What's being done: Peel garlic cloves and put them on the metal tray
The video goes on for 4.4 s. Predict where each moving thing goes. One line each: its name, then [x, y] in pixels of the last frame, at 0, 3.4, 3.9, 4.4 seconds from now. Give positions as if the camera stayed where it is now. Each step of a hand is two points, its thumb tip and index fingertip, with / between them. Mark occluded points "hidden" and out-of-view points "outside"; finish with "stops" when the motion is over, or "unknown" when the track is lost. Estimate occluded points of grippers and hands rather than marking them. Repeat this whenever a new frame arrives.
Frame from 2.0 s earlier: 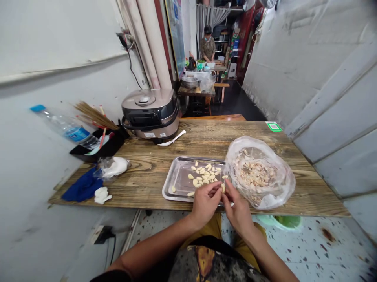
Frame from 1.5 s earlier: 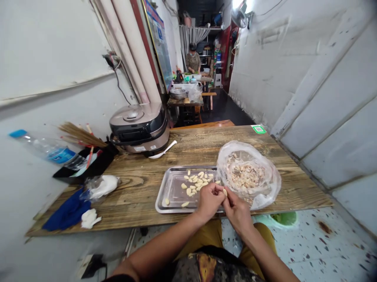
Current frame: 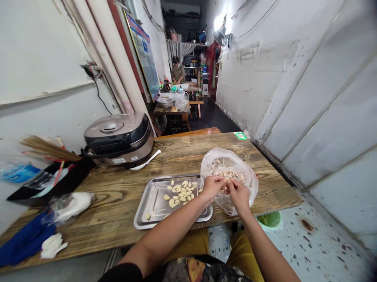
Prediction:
clear plastic bag of garlic and skins: [229, 177] [226, 167] [231, 188] [230, 188]
left hand: [229, 181]/[228, 180] [232, 172]/[233, 174] unknown
right hand: [229, 181]/[226, 180] [244, 180]/[241, 180] [238, 226]/[229, 215] [228, 193]/[228, 196]

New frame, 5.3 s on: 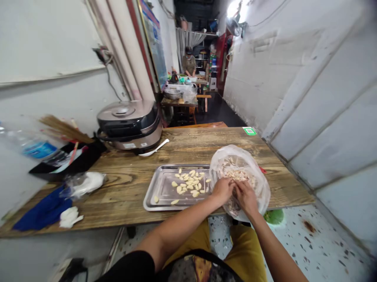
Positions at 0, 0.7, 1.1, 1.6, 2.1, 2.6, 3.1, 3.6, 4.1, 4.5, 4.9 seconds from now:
garlic clove: [234, 183] [234, 184] [235, 185] [237, 185] [240, 182] [241, 183] [240, 184] [239, 183] [247, 184] [246, 181] [243, 182]
left hand: [233, 184]/[235, 184] [236, 184]/[237, 186] [237, 185]/[238, 187] [237, 185]/[238, 187] [238, 183]/[242, 183] [240, 183]/[242, 187] [238, 183]/[241, 187] [239, 183]/[240, 186] [235, 181]/[237, 183] [239, 184]/[243, 185] [241, 181]/[242, 183]
right hand: [236, 185]/[232, 181] [236, 188]/[233, 182] [238, 189]/[234, 183] [239, 187]/[236, 181] [243, 185]/[240, 179] [242, 186]/[239, 180] [241, 187]/[237, 180] [241, 186]/[238, 179] [248, 185]/[245, 178] [249, 185]/[246, 177] [242, 187]/[240, 178]

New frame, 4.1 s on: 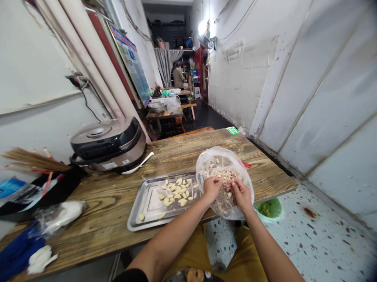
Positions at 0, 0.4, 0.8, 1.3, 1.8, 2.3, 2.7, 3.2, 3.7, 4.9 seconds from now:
right hand: [233, 182]/[230, 176] [234, 182]/[231, 175] [227, 186]/[226, 177] [228, 185]/[225, 179] [229, 184]/[225, 179] [230, 184]/[228, 179] [227, 186]/[225, 183] [232, 183]/[229, 177] [227, 186]/[223, 180] [228, 186]/[225, 186]

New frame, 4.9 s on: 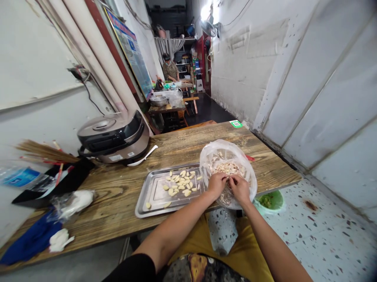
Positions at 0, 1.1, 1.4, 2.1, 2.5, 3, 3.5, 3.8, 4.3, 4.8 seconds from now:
left hand: [227, 178]/[231, 179] [228, 178]/[231, 174] [228, 178]/[231, 176] [227, 179]/[230, 177] [227, 171]/[227, 170] [230, 178]/[229, 174] [227, 178]/[230, 184] [224, 176]/[227, 179] [226, 177]/[226, 178] [224, 174]/[225, 174]
right hand: [231, 178]/[228, 178] [232, 177]/[229, 176] [232, 178]/[228, 177] [231, 178]/[228, 178] [231, 179]/[230, 181] [232, 177]/[228, 174] [233, 176]/[229, 176] [233, 176]/[228, 176] [233, 177]/[233, 170] [236, 177]/[233, 170]

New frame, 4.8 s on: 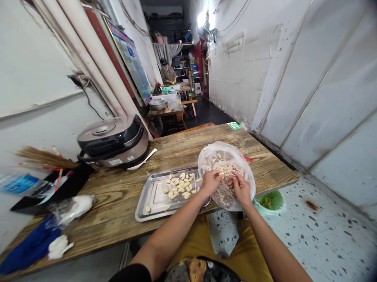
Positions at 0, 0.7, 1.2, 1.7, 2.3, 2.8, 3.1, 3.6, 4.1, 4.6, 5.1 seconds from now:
garlic clove: [221, 175] [176, 187] hidden hidden hidden hidden hidden hidden hidden hidden hidden
left hand: [222, 175]/[224, 175] [174, 190]/[179, 187] [179, 185]/[183, 185] [224, 182]/[226, 185] [228, 185]/[228, 188] [225, 185]/[227, 189] [224, 184]/[227, 187] [223, 181]/[226, 184] [226, 180]/[230, 182] [226, 183]/[229, 186] [227, 181]/[232, 179]
right hand: [234, 178]/[231, 171] [235, 179]/[230, 176] [233, 185]/[231, 183] [230, 184]/[228, 181] [230, 187]/[227, 182] [229, 189]/[226, 185] [229, 187]/[227, 183] [232, 178]/[230, 180] [229, 182]/[228, 181] stops

